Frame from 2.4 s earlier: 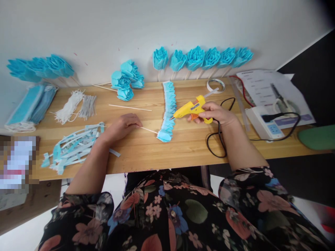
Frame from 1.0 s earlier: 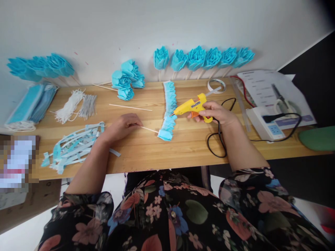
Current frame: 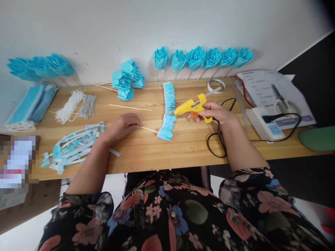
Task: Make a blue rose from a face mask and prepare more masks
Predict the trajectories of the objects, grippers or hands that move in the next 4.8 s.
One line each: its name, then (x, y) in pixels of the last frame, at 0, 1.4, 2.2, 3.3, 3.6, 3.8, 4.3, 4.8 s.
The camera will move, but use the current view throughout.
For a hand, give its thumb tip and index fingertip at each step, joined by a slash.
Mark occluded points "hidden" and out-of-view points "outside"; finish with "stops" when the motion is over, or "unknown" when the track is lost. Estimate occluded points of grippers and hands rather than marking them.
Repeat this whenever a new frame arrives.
yellow hot glue gun: (192, 107) (193, 106) (192, 107) (189, 112) (187, 114) (186, 114) (188, 109) (187, 113)
right hand: (198, 114)/(193, 114) (198, 114)/(196, 115) (198, 114)/(193, 115) (194, 120)/(189, 119) (191, 122)/(186, 119) (189, 122)/(185, 120) (191, 117)/(187, 117) (190, 122)/(186, 119)

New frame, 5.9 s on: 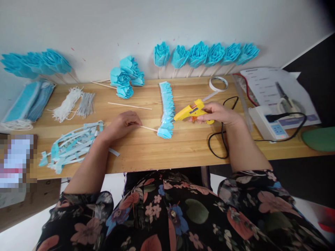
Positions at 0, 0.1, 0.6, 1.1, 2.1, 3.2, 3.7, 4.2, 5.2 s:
yellow hot glue gun: (192, 111) (194, 109) (191, 112) (197, 100) (204, 90) (192, 108) (191, 108) (192, 106) (193, 104)
right hand: (196, 120)/(191, 117) (198, 118)/(191, 116) (194, 121)/(190, 120) (199, 108)/(196, 108) (200, 94)/(198, 95) (196, 117)/(193, 115) (195, 118)/(192, 116) (196, 116)/(192, 115) (198, 112)/(194, 112)

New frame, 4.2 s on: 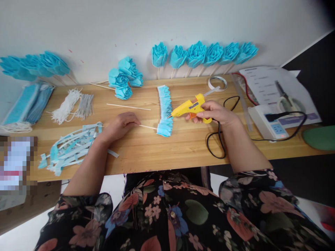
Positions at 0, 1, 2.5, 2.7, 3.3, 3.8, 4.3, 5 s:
yellow hot glue gun: (191, 107) (192, 105) (191, 109) (197, 101) (200, 93) stops
right hand: (194, 117)/(190, 115) (196, 112)/(192, 113) (193, 118)/(189, 117) (197, 110)/(193, 111) (196, 101)/(195, 102) (198, 101)/(196, 101) (197, 101)/(196, 101) (197, 98)/(200, 104)

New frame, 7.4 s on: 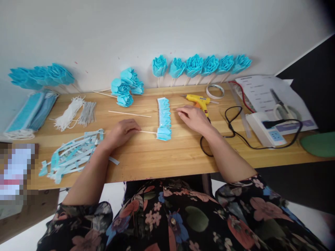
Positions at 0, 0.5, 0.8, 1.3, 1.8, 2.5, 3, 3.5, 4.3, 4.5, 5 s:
right hand: (179, 113)/(174, 112) (179, 112)/(174, 111) (177, 107)/(172, 109) (170, 102)/(169, 105) (170, 101)/(172, 102) (170, 99)/(168, 103) (174, 99)/(172, 99) (176, 99)/(173, 98) (173, 106)/(167, 100) (170, 111)/(165, 102) (170, 114)/(164, 101)

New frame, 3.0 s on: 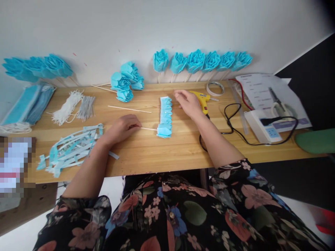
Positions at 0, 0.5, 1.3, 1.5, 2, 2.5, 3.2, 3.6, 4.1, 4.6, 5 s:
right hand: (175, 95)/(172, 95) (177, 95)/(174, 94) (173, 103)/(168, 96) (171, 107)/(166, 98) (170, 111)/(165, 97) (169, 112)/(164, 104) (170, 110)/(164, 105) (170, 104)/(165, 99) (170, 102)/(165, 102) (170, 103)/(165, 103) (170, 105)/(165, 105)

